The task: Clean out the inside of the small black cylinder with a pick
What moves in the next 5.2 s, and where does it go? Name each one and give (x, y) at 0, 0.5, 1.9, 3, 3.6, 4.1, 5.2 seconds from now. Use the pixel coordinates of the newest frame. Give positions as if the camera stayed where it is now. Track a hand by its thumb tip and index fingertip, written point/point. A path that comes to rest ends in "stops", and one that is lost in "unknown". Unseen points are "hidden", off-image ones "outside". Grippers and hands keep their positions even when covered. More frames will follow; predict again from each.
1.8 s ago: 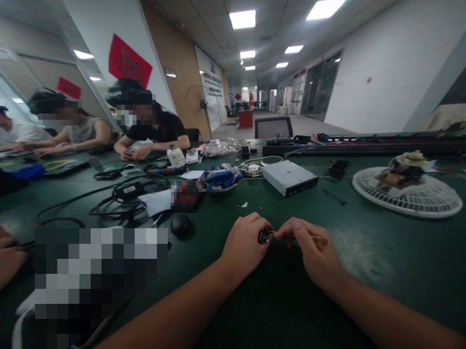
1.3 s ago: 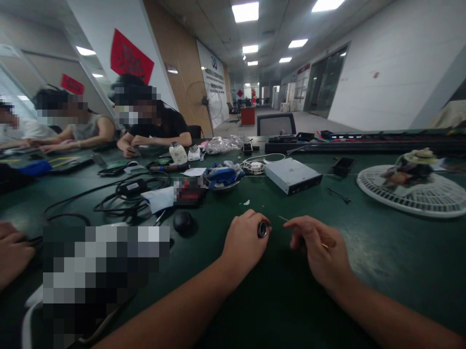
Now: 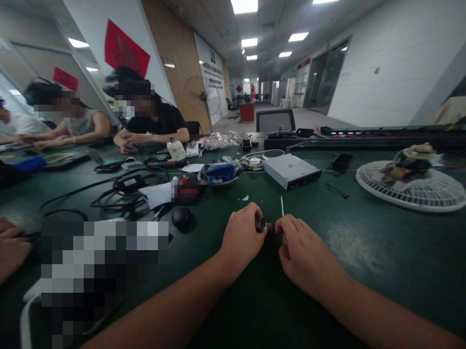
small black cylinder: (260, 224) (259, 225) (265, 228) (267, 223) (269, 223) (272, 232) (264, 222)
thin pick with amber handle: (283, 229) (280, 227) (300, 215) (304, 217) (305, 218) (304, 219) (302, 232)
left hand: (265, 227)/(261, 221) (265, 228)/(261, 221) (271, 233)/(268, 227) (276, 230)/(274, 223) (275, 229)/(271, 226) (276, 236)/(278, 230) (269, 227)/(268, 222)
right hand: (287, 245)/(274, 239) (287, 247)/(275, 245) (286, 222)/(293, 220) (283, 219)/(296, 219) (281, 222)/(298, 221) (277, 229)/(297, 222) (301, 214)/(284, 237)

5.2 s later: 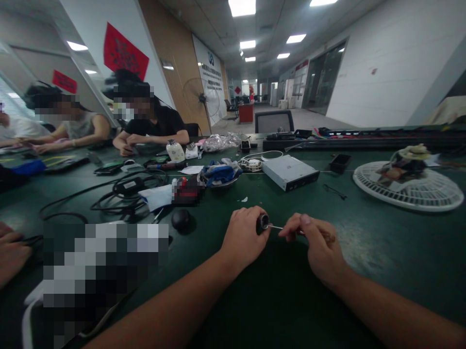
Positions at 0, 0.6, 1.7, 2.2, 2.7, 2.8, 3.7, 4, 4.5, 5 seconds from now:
small black cylinder: (263, 222) (263, 225) (264, 226) (257, 218) (258, 219) (258, 219) (270, 226) (271, 225) (271, 231) (263, 219)
thin pick with amber handle: (301, 232) (300, 231) (299, 230) (275, 245) (279, 239) (280, 238) (305, 219) (305, 224) (301, 218) (307, 226)
small round ring insert: hidden hidden (278, 256) hidden hidden hidden (278, 223) (276, 224) hidden hidden
left hand: (268, 227)/(267, 221) (271, 230)/(268, 224) (269, 227)/(267, 225) (252, 222)/(257, 216) (252, 224)/(258, 216) (252, 225)/(259, 217) (271, 231)/(275, 224) (273, 231)/(276, 223) (275, 235)/(281, 231) (261, 222)/(267, 216)
right hand: (300, 214)/(282, 237) (293, 214)/(286, 240) (292, 214)/(288, 241) (280, 259)/(267, 250) (275, 247)/(273, 248) (276, 245)/(274, 246) (282, 223)/(296, 225) (282, 224)/(297, 230) (274, 228)/(289, 225) (307, 208)/(288, 230)

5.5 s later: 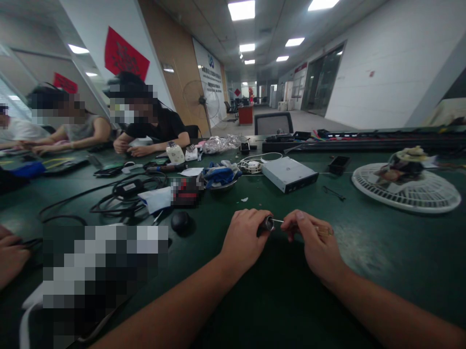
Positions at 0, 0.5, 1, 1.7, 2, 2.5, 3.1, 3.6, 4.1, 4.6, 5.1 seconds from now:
thin pick with amber handle: (302, 226) (297, 228) (288, 227) (300, 223) (300, 223) (301, 218) (296, 235) (298, 229) (297, 235) (289, 229) (291, 227)
small round ring insert: hidden hidden hidden (272, 228) (273, 230) hidden hidden hidden hidden (264, 236) (270, 233)
left hand: (268, 229)/(273, 219) (259, 226)/(269, 218) (254, 227)/(263, 218) (269, 234)/(275, 228) (272, 235)/(277, 228) (266, 233)/(275, 226) (261, 228)/(268, 220) (263, 229)/(271, 220) (262, 230)/(272, 222) (255, 227)/(265, 215) (260, 228)/(266, 217)
right hand: (295, 212)/(283, 230) (287, 213)/(280, 230) (282, 238)/(278, 235) (277, 231)/(292, 231) (277, 231)/(294, 230) (283, 217)/(288, 220) (289, 221)/(276, 238) (294, 214)/(282, 233) (288, 217)/(280, 240) (274, 229)/(276, 233) (274, 236)/(282, 234)

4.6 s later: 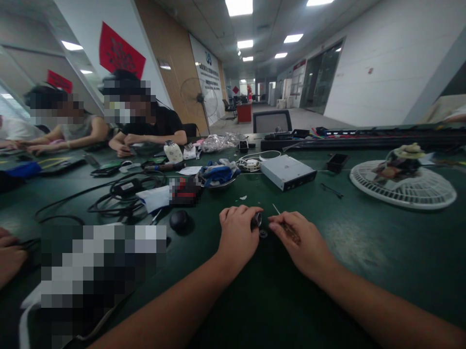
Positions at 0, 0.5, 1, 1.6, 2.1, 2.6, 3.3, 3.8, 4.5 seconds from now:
small black cylinder: (256, 220) (260, 221) (264, 223) (266, 226) (264, 227) (267, 227) (261, 223) stops
thin pick with amber handle: (288, 226) (289, 224) (300, 218) (301, 217) (295, 219) (294, 220) (295, 230) (295, 229) (298, 225)
small round ring insert: (263, 234) (269, 230) (272, 220) (271, 224) (269, 225) (269, 227) hidden hidden hidden
left hand: (254, 225)/(263, 213) (258, 225)/(265, 214) (267, 227)/(273, 218) (269, 230)/(275, 221) (268, 230)/(270, 223) (265, 231)/(272, 224) (261, 227)/(264, 219) (261, 228)/(263, 221) (264, 228)/(265, 223)
right hand: (273, 226)/(274, 231) (273, 233)/(280, 231) (276, 222)/(292, 222) (275, 226)/(292, 223) (272, 225)/(286, 224) (274, 222)/(285, 225) (287, 215)/(277, 233) (287, 213)/(276, 234) (291, 208)/(281, 229)

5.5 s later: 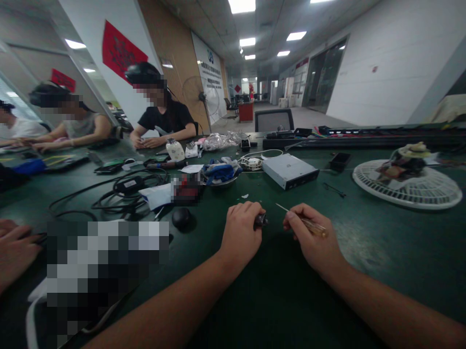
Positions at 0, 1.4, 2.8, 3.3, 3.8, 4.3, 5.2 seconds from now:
thin pick with amber handle: (302, 221) (299, 221) (291, 223) (297, 224) (294, 224) (296, 229) (299, 230)
left hand: (255, 223)/(265, 218) (271, 229)/(277, 220) (267, 231)/(273, 223) (263, 224)/(266, 215) (260, 222)/(262, 215) (260, 225)/(265, 220) (260, 225)/(264, 219)
right hand: (286, 212)/(284, 223) (279, 225)/(290, 224) (275, 225)/(279, 226) (284, 214)/(275, 222) (282, 216)/(274, 229) (286, 218)/(279, 235) (284, 217)/(279, 234)

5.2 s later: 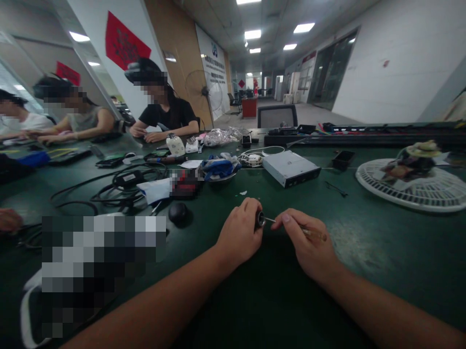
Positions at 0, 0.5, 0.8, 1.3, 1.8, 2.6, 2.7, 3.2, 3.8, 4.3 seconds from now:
thin pick with amber handle: (296, 229) (292, 230) (294, 227) (291, 229) (292, 226) (296, 220) (284, 222) (286, 222) (299, 217) (299, 215)
left hand: (257, 222)/(261, 216) (258, 224)/(261, 218) (258, 224)/(259, 218) (261, 224)/(259, 218) (259, 226)/(262, 217) (259, 221)/(263, 213) (257, 222)/(262, 213) (261, 223)/(266, 212) (271, 228)/(275, 216) (270, 228)/(278, 218)
right hand: (281, 216)/(275, 232) (278, 216)/(274, 234) (281, 214)/(275, 233) (277, 217)/(271, 234) (280, 214)/(273, 231) (279, 213)/(274, 221) (268, 228)/(270, 229) (271, 228)/(275, 231) (279, 222)/(287, 224) (276, 222)/(288, 223)

